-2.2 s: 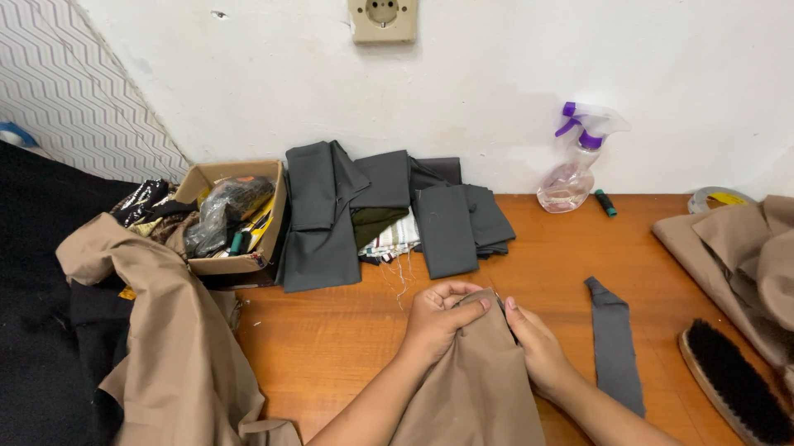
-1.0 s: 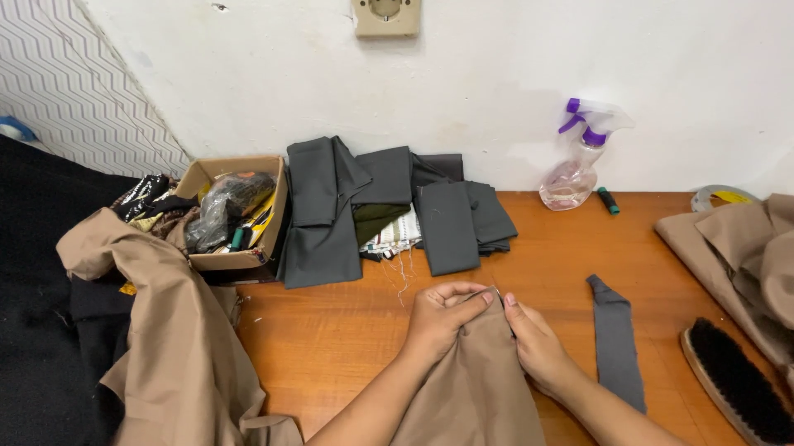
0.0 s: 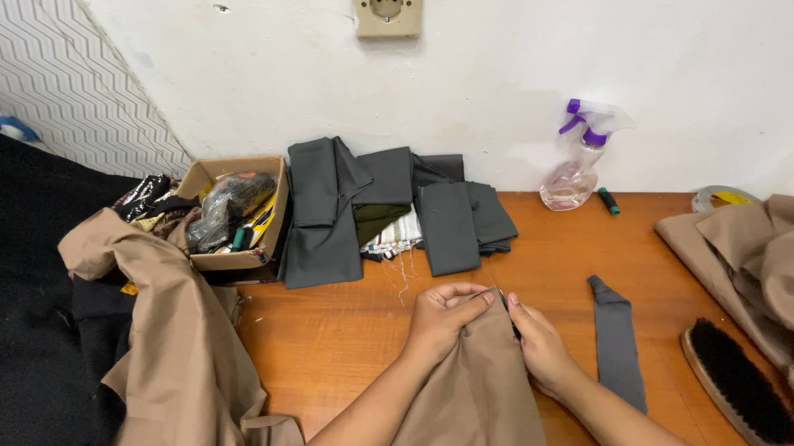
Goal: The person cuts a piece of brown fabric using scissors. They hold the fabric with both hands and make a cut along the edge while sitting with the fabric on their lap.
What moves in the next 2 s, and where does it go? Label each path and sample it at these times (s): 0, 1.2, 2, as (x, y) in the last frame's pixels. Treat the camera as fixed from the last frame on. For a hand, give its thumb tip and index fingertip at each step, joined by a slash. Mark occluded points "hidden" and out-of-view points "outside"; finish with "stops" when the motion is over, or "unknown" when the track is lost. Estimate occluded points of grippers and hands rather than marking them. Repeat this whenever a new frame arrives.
right hand: (511, 293)/(479, 314) (508, 293)/(481, 315) (488, 310)/(481, 308)

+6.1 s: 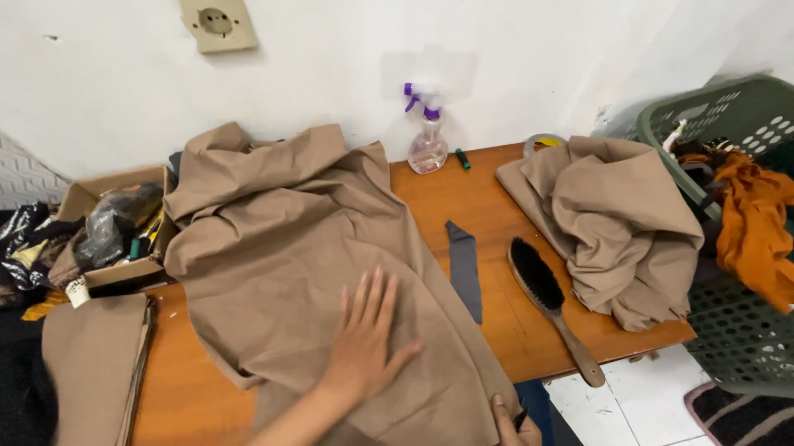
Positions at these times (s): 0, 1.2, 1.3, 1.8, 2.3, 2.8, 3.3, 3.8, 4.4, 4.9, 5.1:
large brown fabric piece: (329, 279) (305, 339) (304, 346) (310, 352) (315, 341) (315, 335) (315, 335) (315, 336) (312, 340) stops
small black scissors (thread snips): (521, 420) outside outside outside outside outside stops
left hand: (423, 340)/(394, 277) outside outside outside outside outside outside outside outside outside outside
right hand: (496, 394)/(495, 393) outside outside outside outside outside outside outside stops

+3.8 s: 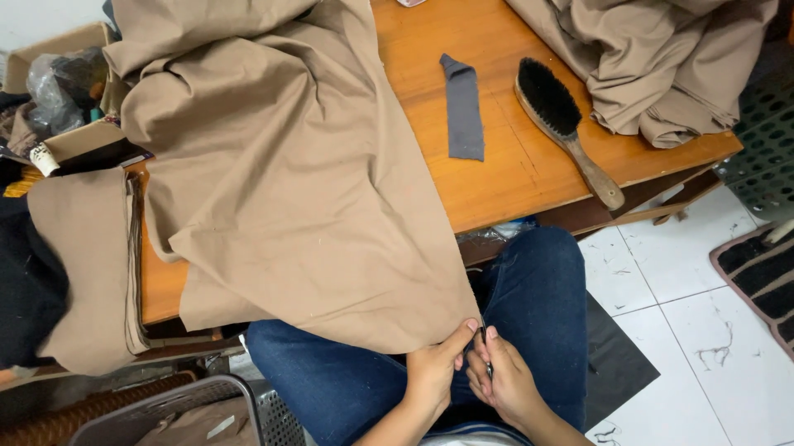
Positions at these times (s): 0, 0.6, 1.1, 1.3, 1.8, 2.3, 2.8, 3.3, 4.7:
left hand: (473, 321)/(462, 321) (471, 328)/(465, 335) (469, 331)/(463, 339) (469, 332)/(461, 340) (468, 333)/(466, 343) (466, 333)/(457, 340) (460, 330)/(443, 315) (465, 335)/(463, 353) (450, 325)/(445, 329)
right hand: (489, 325)/(481, 362) (488, 324)/(479, 362) (486, 327)/(475, 362) (485, 328)/(476, 362) (485, 327)/(473, 365) (480, 328)/(474, 363) (483, 330)/(475, 365) (484, 327)/(460, 367) (482, 324)/(472, 361)

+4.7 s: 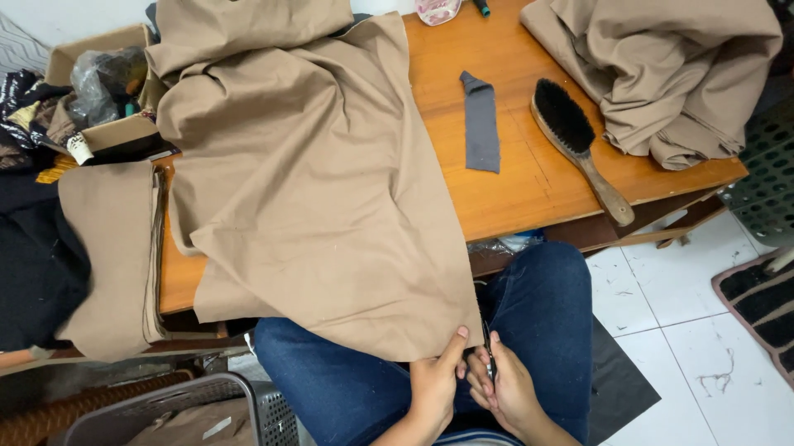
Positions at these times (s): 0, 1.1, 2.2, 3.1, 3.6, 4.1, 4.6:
left hand: (463, 329)/(457, 332) (473, 334)/(479, 353) (470, 333)/(480, 355) (468, 335)/(473, 363) (469, 337)/(472, 364) (467, 312)/(458, 317) (471, 323)/(445, 305)
right hand: (493, 330)/(482, 365) (490, 324)/(478, 366) (490, 323)/(483, 376) (485, 320)/(483, 376) (487, 322)/(480, 360) (492, 324)/(480, 357) (491, 323)/(477, 381)

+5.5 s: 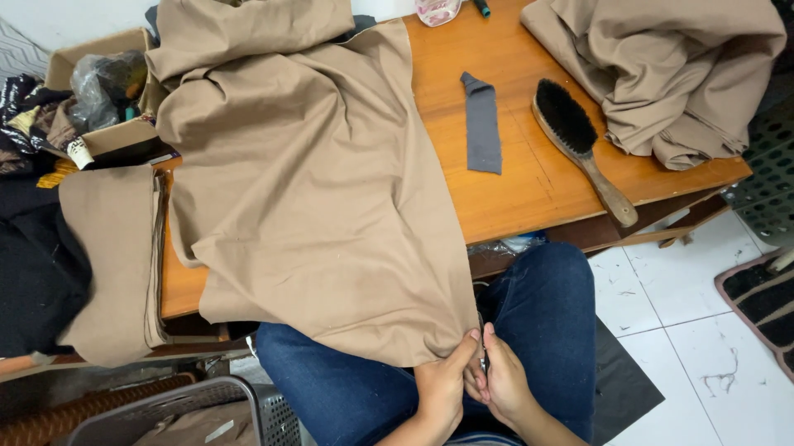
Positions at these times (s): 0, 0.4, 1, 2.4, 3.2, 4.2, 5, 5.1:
left hand: (476, 331)/(468, 337) (476, 332)/(470, 343) (478, 335)/(474, 354) (480, 343)/(479, 374) (478, 346)/(472, 369) (476, 352)/(465, 339) (478, 352)/(469, 343) (477, 354)/(471, 350)
right hand: (485, 322)/(483, 381) (485, 324)/(483, 384) (484, 324)/(485, 382) (484, 322)/(483, 373) (483, 321)/(481, 367) (484, 322)/(467, 350) (486, 320)/(480, 356) (487, 321)/(484, 358)

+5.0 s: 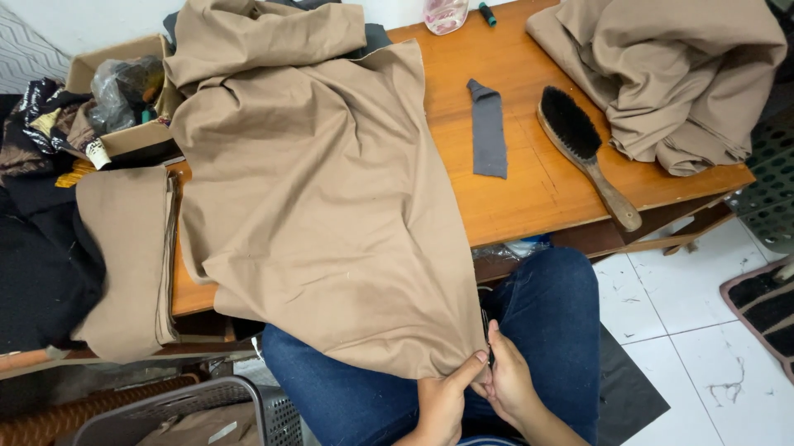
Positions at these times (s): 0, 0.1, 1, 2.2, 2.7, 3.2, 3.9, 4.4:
large brown fabric piece: (326, 198) (327, 198) (325, 199) (324, 217) (326, 224) (322, 211) (326, 205) (329, 208)
small black scissors (thread snips): (488, 341) (488, 340) (482, 350) (501, 347) (522, 364) (520, 351) (504, 360) (502, 363)
left hand: (483, 353)/(475, 343) (482, 355)/(476, 350) (476, 353)/(456, 324) (476, 363)/(484, 354) (468, 368)/(471, 355) (481, 330)/(483, 324) (491, 337)/(474, 320) (493, 343)/(476, 320)
right hand: (491, 322)/(486, 358) (492, 323)/(489, 360) (484, 323)/(474, 358) (478, 358)/(479, 363) (495, 367)/(498, 367) (501, 358)/(504, 371) (509, 342)/(500, 376) (506, 343)/(499, 375)

